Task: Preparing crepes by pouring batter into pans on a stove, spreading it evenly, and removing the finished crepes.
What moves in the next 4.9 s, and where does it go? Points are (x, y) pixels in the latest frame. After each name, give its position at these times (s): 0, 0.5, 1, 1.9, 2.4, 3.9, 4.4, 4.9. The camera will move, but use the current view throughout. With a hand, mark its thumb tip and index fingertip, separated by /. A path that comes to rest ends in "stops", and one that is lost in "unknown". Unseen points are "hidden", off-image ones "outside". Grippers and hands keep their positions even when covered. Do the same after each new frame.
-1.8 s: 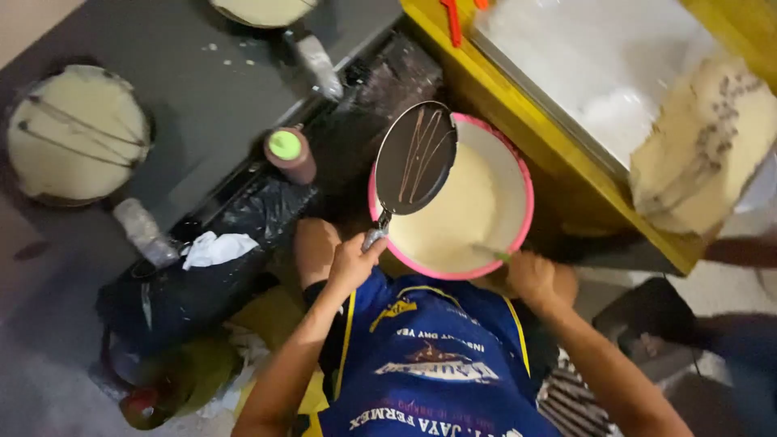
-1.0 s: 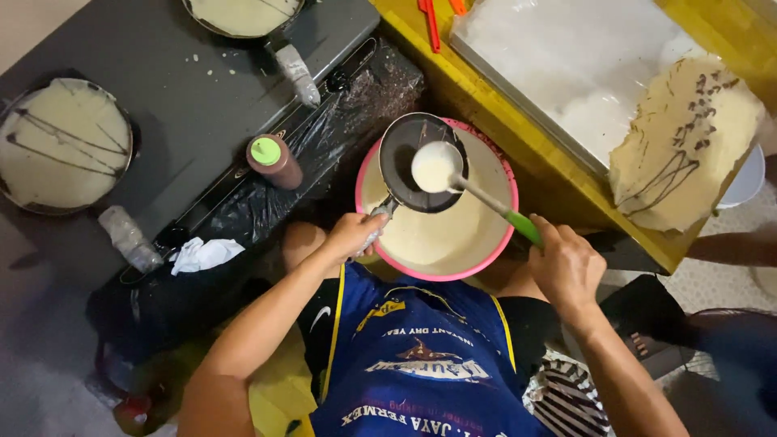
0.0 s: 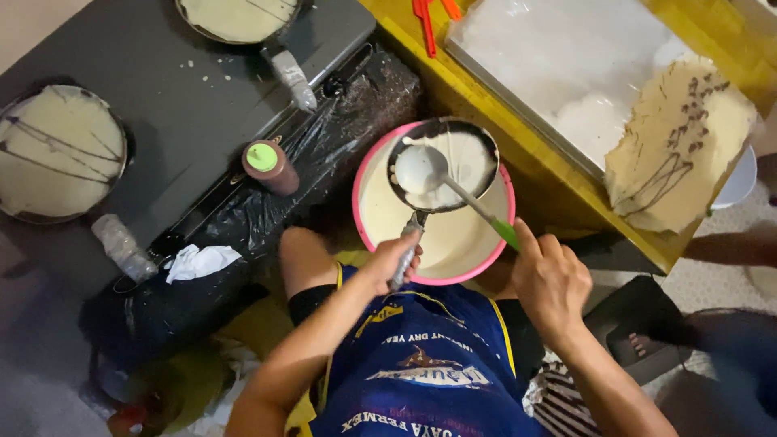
black crepe pan with wrapped handle: (443, 165) (444, 184) (462, 188) (422, 199) (423, 167) (240, 1) stops
black crepe pan with wrapped handle: (238, 16) (238, 16) (238, 16) (238, 16) (238, 16) (769, 123) (739, 108) (710, 32)
metal ladle with green handle: (464, 197) (486, 187) (498, 186) (456, 262) (471, 256) (490, 290) stops
left hand: (414, 231)/(418, 251) (402, 239)/(388, 251) (406, 248)/(401, 262) (360, 237)/(349, 244) (376, 237)/(364, 235) (310, 165)/(360, 189) unknown
right hand: (531, 251)/(517, 221) (519, 243)/(524, 221) (538, 252)/(547, 225) (485, 282)/(485, 282) (505, 221)/(517, 237) (697, 211)/(715, 197) (722, 181)/(751, 160) (730, 125)/(733, 117)

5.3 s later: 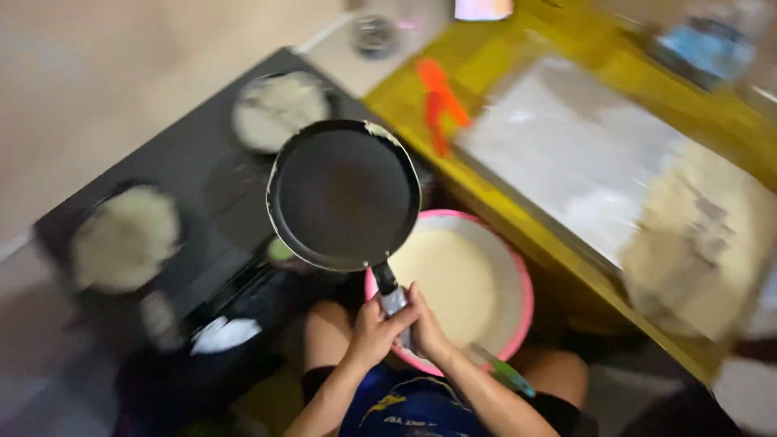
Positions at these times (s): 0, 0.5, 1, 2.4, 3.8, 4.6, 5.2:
black crepe pan with wrapped handle: (344, 195) (179, 292) (440, 310) (237, 262) (427, 251) (430, 236) (458, 292)
metal ladle with green handle: (500, 368) (500, 368) (500, 368) (500, 368) (475, 289) (467, 301) (496, 298)
chocolate squeeze bottle with green cap: (282, 251) (292, 247) (495, 349) hidden (292, 259) stops
left hand: (414, 310)/(411, 306) (252, 397)/(250, 397) (410, 386)/(402, 398) (311, 381)/(306, 387) (392, 298)/(386, 319) (420, 331)/(417, 339) (417, 341)/(402, 348)
right hand: (416, 286)/(384, 309) (281, 269)/(302, 232) (484, 375)/(503, 339) (337, 295)/(348, 252) (547, 336)/(531, 305) (554, 357)/(528, 322) (537, 350)/(544, 325)

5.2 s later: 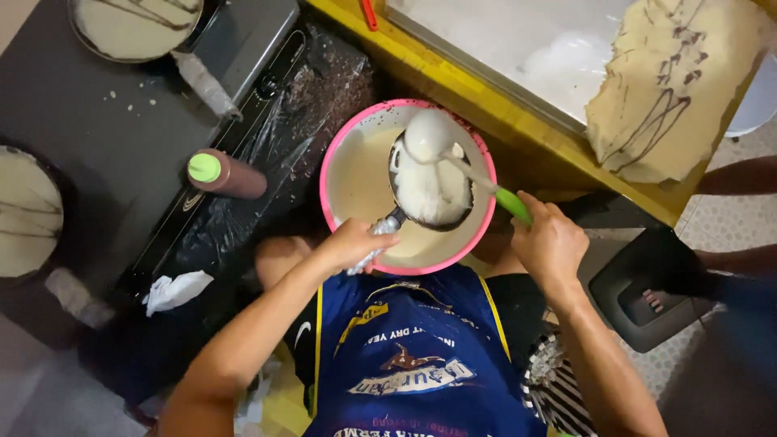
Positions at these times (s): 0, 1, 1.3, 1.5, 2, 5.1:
black crepe pan with wrapped handle: (22, 212) (22, 212) (22, 212) (22, 212) (22, 212) outside
black crepe pan with wrapped handle: (431, 180) (472, 162) (464, 139) (455, 134) (387, 159) outside
metal ladle with green handle: (474, 176) (475, 181) (486, 169) (509, 158) (463, 243) (477, 264)
left hand: (395, 239)/(380, 249) (433, 268)/(422, 271) (417, 255)/(414, 254) (405, 246)/(401, 244) (352, 248)/(336, 248) (169, 284)/(158, 299)
right hand: (519, 224)/(524, 196) (567, 235)/(545, 208) (575, 230)/(563, 209) (564, 228)/(579, 194) (486, 262)/(503, 256) (769, 60)/outside

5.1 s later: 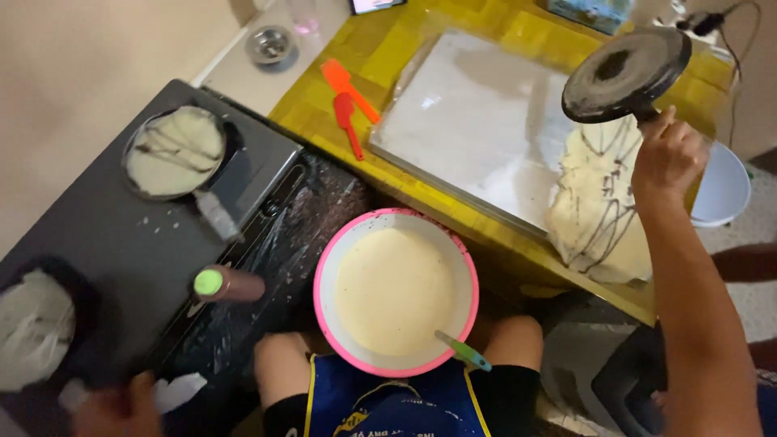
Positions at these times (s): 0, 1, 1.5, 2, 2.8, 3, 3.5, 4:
black crepe pan with wrapped handle: (625, 75) (59, 374) (350, 273) (425, 271) (31, 368) (223, 287) (376, 267) (371, 256)
metal ladle with green handle: (459, 347) (459, 347) (459, 347) (459, 347) (459, 347) (459, 347) (437, 292) (405, 290)
chocolate squeeze bottle with green cap: (227, 285) (204, 282) (402, 286) (457, 283) (208, 283) stops
left hand: (163, 379)/(152, 396) outside (343, 372)/(339, 374) (404, 357)/(397, 364) (195, 430)/(185, 427) (262, 405)/(253, 404) (344, 339)/(326, 349) (342, 321)/(335, 331)
right hand: (664, 134)/(672, 107) (208, 316)/(222, 259) (387, 308)/(408, 257) (445, 314)/(478, 278) (219, 311)/(229, 257) (325, 306)/(325, 277) (487, 296)/(485, 295) (494, 309)/(487, 286)

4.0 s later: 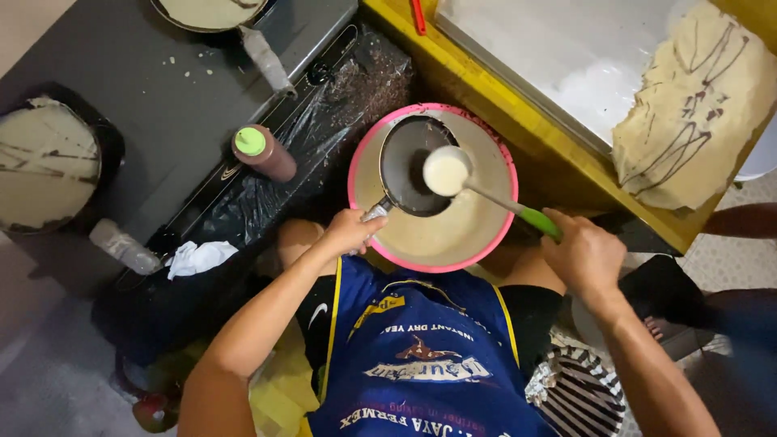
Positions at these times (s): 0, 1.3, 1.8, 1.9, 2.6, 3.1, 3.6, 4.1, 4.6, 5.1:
black crepe pan with wrapped handle: (211, 11) (211, 11) (211, 11) (211, 11) (211, 11) (211, 11) outside outside (682, 114) (766, 74)
black crepe pan with wrapped handle: (420, 165) (450, 183) (456, 176) (456, 175) (433, 178) (407, 180) (393, 175) outside (229, 5) (229, 5)
metal ladle with green handle: (492, 198) (490, 178) (513, 175) (500, 181) (477, 246) (470, 256) (485, 260) (499, 264) stops
left hand: (384, 224)/(373, 233) (425, 222)/(415, 242) (419, 251)/(407, 260) (418, 248)/(408, 260) (368, 236)/(348, 226) (359, 236)/(348, 240) (384, 251)/(384, 262) (275, 51)/(292, 68) (226, 77)/(273, 76) (385, 235)/(410, 257)
right hand: (552, 239)/(551, 215) (537, 229)/(541, 204) (553, 234)/(562, 208) (549, 234)/(557, 210) (507, 266)/(503, 259) (494, 248)/(499, 242) (272, 48)/(259, 67) (505, 84)/(480, 75) (650, 233)/(630, 223) (723, 175)/(761, 145)

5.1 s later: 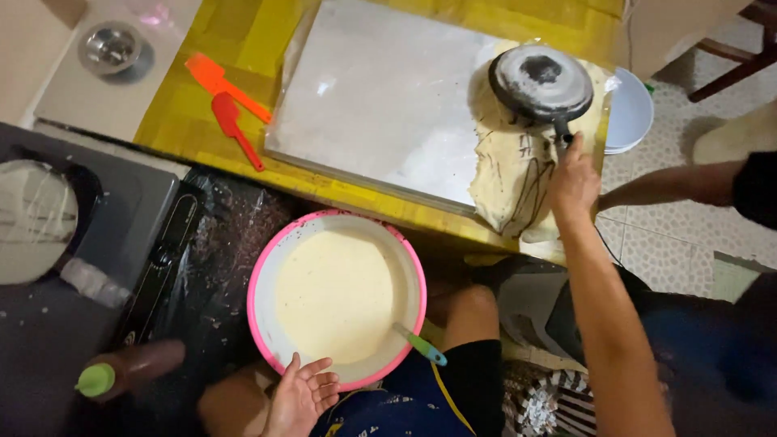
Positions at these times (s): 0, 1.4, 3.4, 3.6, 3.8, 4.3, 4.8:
black crepe pan with wrapped handle: (543, 84) outside outside (169, 365) (247, 338) (272, 311) (262, 301)
metal ladle with green handle: (416, 342) (416, 342) (416, 342) (403, 338) (391, 334) (362, 329) (260, 372)
left hand: (294, 356)/(331, 363) outside outside outside (290, 408)/(281, 433) (274, 368)/(259, 379) (275, 347)/(285, 365)
right hand: (568, 166)/(581, 131) (179, 384)/(183, 322) (194, 370)/(180, 309) (396, 299)/(397, 290) (452, 312)/(461, 317) (466, 295)/(453, 280) (415, 316)/(388, 296)

